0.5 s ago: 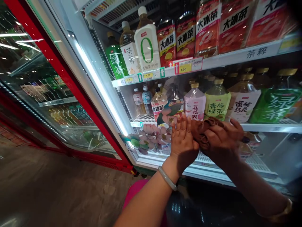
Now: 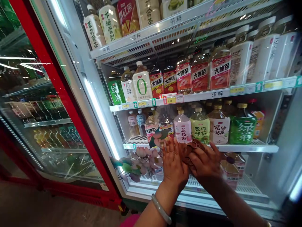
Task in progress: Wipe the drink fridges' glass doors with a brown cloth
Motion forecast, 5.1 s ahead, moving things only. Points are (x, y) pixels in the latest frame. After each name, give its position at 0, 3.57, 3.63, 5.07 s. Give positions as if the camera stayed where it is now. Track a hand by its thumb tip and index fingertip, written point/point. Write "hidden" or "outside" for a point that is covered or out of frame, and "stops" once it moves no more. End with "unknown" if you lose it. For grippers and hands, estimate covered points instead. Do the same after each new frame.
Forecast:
brown cloth: (189, 151) hidden (199, 151) (221, 145)
left hand: (180, 160)/(176, 141) (188, 165)/(190, 142) (188, 164)/(189, 142) (187, 162)/(191, 143)

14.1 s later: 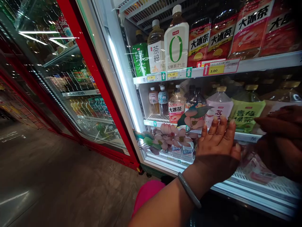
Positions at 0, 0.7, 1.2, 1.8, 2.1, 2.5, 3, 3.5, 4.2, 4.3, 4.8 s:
brown cloth: hidden (249, 138) (245, 134) (259, 141) (284, 140) outside outside outside outside outside outside
left hand: (237, 147)/(231, 122) (230, 149)/(230, 123) (228, 145)/(234, 120) (241, 143)/(247, 119) (250, 140)/(257, 116) (258, 139)/(277, 116) (281, 144)/outside outside outside outside outside

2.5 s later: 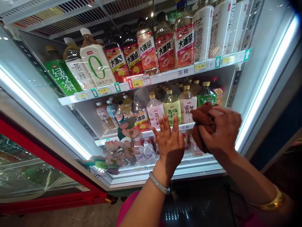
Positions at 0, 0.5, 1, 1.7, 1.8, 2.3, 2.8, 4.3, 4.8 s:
brown cloth: (202, 123) (206, 124) (209, 123) (242, 117) (230, 121) (232, 119) (224, 125) (178, 135) (165, 139)
left hand: (177, 133)/(175, 116) (187, 132)/(187, 115) (199, 133)/(197, 116) (211, 132)/(213, 114) (211, 131)/(214, 114) (214, 131)/(217, 115) (210, 135)/(212, 117) (171, 139)/(167, 122) (160, 142)/(153, 124)
right hand: (198, 125)/(203, 114) (203, 126)/(208, 116) (209, 128)/(215, 116) (236, 120)/(243, 110) (228, 123)/(235, 112) (229, 123)/(237, 112) (224, 127)/(231, 118) (180, 137)/(181, 129) (168, 142)/(166, 134)

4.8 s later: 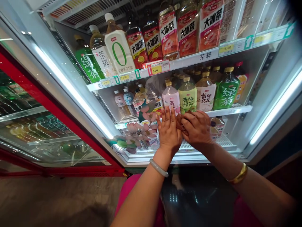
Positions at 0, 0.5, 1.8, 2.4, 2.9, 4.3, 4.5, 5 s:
brown cloth: (181, 123) (176, 122) (182, 118) (177, 121) (164, 124) (145, 124) (148, 115) (139, 120)
left hand: (175, 126)/(171, 108) (171, 127)/(167, 110) (170, 126)/(165, 110) (174, 126)/(168, 109) (159, 126)/(154, 110) (144, 127)/(136, 111) (142, 125)/(135, 110) (132, 128)/(124, 115)
right hand: (184, 125)/(182, 118) (176, 126)/(176, 118) (181, 117)/(180, 108) (178, 122)/(177, 112) (165, 124)/(163, 117) (147, 123)/(144, 116) (145, 116)/(144, 107) (137, 120)/(134, 112)

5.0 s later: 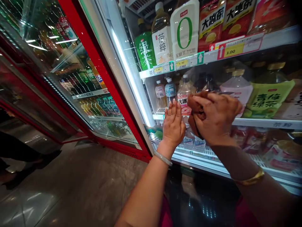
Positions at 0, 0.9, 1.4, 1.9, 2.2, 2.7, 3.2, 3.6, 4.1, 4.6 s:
brown cloth: (197, 111) (168, 115) (159, 122) (172, 126) (195, 120) (207, 119) (221, 120) (247, 122) (254, 124) (267, 125)
left hand: (179, 120)/(177, 103) (158, 119)/(152, 105) (156, 121)/(150, 110) (169, 125)/(164, 112) (179, 125)/(177, 111) (197, 127)/(196, 111) (212, 129)/(212, 110) (216, 125)/(217, 107) (238, 127)/(244, 106) (247, 129)/(254, 106)
right hand: (192, 111)/(193, 101) (168, 118)/(165, 111) (162, 124)/(158, 120) (174, 127)/(170, 123) (190, 122)/(189, 114) (206, 123)/(206, 114) (222, 127)/(223, 116) (242, 125)/(247, 113) (254, 128)/(259, 114) (266, 125)/(277, 113)

